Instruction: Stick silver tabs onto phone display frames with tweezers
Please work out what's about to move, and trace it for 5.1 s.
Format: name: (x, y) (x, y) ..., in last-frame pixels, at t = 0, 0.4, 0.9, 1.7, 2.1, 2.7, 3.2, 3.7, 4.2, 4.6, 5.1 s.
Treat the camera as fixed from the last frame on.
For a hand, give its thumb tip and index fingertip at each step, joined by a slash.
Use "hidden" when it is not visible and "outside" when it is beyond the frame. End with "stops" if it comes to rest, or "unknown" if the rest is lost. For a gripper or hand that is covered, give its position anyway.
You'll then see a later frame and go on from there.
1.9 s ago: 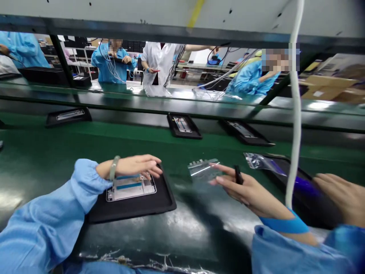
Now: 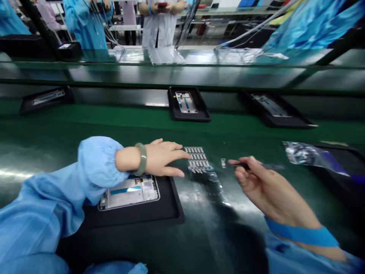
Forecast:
black tweezers: (254, 166) (210, 166) (199, 167) (177, 167) (181, 173) (172, 160) (171, 160) (171, 161) (175, 162) (174, 163) (173, 164)
black tray with phone frame: (130, 195) (134, 190) (137, 189) (145, 198) stops
small silver tab: (224, 163) (181, 168) (170, 168) (150, 171) (151, 182) (148, 168) stops
left hand: (182, 177)/(190, 161) (123, 174)/(126, 159) (121, 165)/(127, 155) (153, 174)/(150, 176) (152, 184)/(148, 187) (144, 187)/(145, 174) (144, 187)/(145, 174) (144, 185)/(149, 174) stops
right hand: (238, 157)/(240, 159) (197, 165)/(199, 158) (183, 164)/(187, 162) (163, 164)/(167, 163) (160, 172)/(164, 171) (156, 160)/(161, 160) (154, 161)/(159, 162) (154, 162)/(159, 162) (158, 160)/(163, 158) (156, 163)/(160, 160) (156, 164)/(159, 161)

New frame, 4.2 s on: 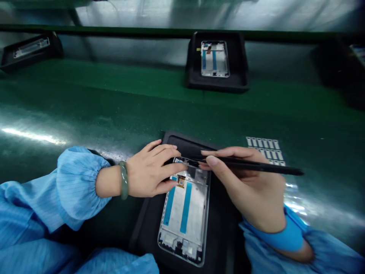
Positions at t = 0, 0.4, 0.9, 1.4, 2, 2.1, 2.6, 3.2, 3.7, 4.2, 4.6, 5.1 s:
black tweezers: (245, 165) (241, 167) (237, 167) (237, 166) (232, 166) (235, 166) (232, 163) (230, 164) (239, 167) (227, 161) (224, 158) (225, 155)
right hand: (208, 155)/(216, 152) (204, 159)/(210, 156) (201, 160)/(207, 156) (201, 159)/(205, 156) (201, 159)/(204, 155) (201, 158)/(204, 155) (201, 158)/(202, 154) (201, 158)/(202, 154) (204, 159)/(206, 155) (199, 157)/(200, 154) (199, 154)/(199, 152) (198, 153)/(201, 153)

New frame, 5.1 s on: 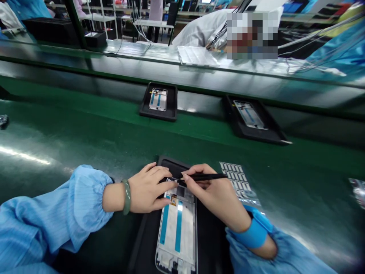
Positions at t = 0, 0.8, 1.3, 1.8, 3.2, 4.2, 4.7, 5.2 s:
black tweezers: (204, 177) (208, 183) (207, 182) (207, 185) (219, 230) (249, 139) (260, 169) (233, 162)
black tray with phone frame: (177, 223) (177, 223) (177, 223) (177, 223) (177, 221) (156, 106) stops
black tray with phone frame: (159, 100) (159, 100) (159, 100) (159, 100) (140, 97) (124, 145) (167, 207) (167, 211)
left hand: (171, 202)/(177, 185) (171, 203)/(177, 185) (171, 203)/(177, 185) (172, 203)/(177, 185) (141, 118)/(142, 107) (126, 177)/(128, 175) (206, 270)/(194, 228) (214, 197)/(214, 180)
right hand: (185, 175)/(187, 175) (188, 178)/(190, 177) (186, 178)/(189, 177) (185, 180)/(188, 178) (231, 224)/(202, 211) (251, 123)/(235, 135) (234, 162)/(238, 163) (220, 161)/(223, 156)

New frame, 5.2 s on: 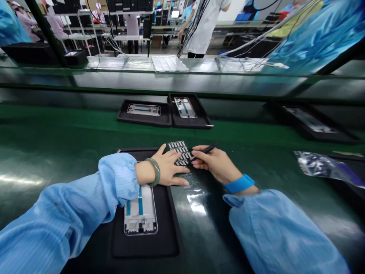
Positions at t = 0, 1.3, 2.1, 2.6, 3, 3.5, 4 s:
black tweezers: (202, 152) (198, 158) (165, 154) (162, 159) stops
small silver tab: (190, 161) (171, 168) (145, 166) (142, 173) stops
left hand: (189, 186)/(190, 171) (168, 172)/(166, 175) (140, 198)/(139, 178) (143, 200)/(140, 178) (143, 199)/(140, 177) (143, 198)/(144, 177) (143, 197)/(144, 175)
right hand: (193, 153)/(195, 149) (177, 158)/(181, 151) (150, 155)/(155, 153) (145, 160)/(151, 160) stops

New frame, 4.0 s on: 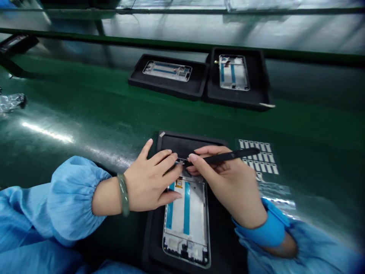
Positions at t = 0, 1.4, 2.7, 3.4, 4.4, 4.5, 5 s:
black tweezers: (224, 157) (223, 155) (221, 156) (220, 156) (219, 158) (219, 156) (216, 156)
right hand: (190, 154)/(196, 152) (190, 152)/(193, 148) (190, 154)/(192, 148) (191, 153)/(192, 147) (191, 154)/(192, 147) (191, 153)/(192, 147) (189, 155)/(187, 150)

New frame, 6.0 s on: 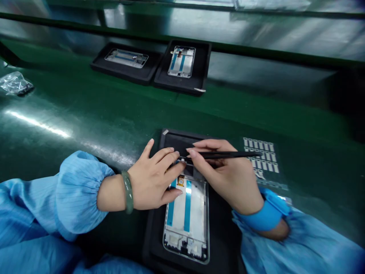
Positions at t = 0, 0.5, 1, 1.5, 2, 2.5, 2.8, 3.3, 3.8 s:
black tweezers: (222, 155) (218, 159) (250, 150) (239, 212) (261, 121) outside (342, 185) (299, 172) (336, 185)
black tray with phone frame: (186, 206) (186, 206) (186, 206) (186, 205) (254, 89) (304, 80) stops
black tray with phone frame: (183, 65) (183, 65) (183, 65) (183, 65) (162, 58) (159, 84) (169, 140) (179, 207) (179, 207)
small silver tab: hidden hidden hidden hidden hidden hidden hidden (245, 170) (271, 174)
left hand: (183, 191)/(185, 165) (183, 190)/(185, 164) (181, 189)/(185, 164) (178, 184)/(183, 168) (149, 94)/(155, 83) (148, 111)/(151, 110) (163, 180)/(164, 181) (243, 232)/(249, 197) (235, 198)/(243, 172)
right hand: (192, 152)/(195, 146) (193, 154)/(191, 149) (215, 146)/(210, 144) (251, 194)/(216, 183) (269, 120)/(255, 111) outside/(339, 150) (301, 169)/(300, 168) (266, 161)/(271, 160) (310, 171)/(302, 169)

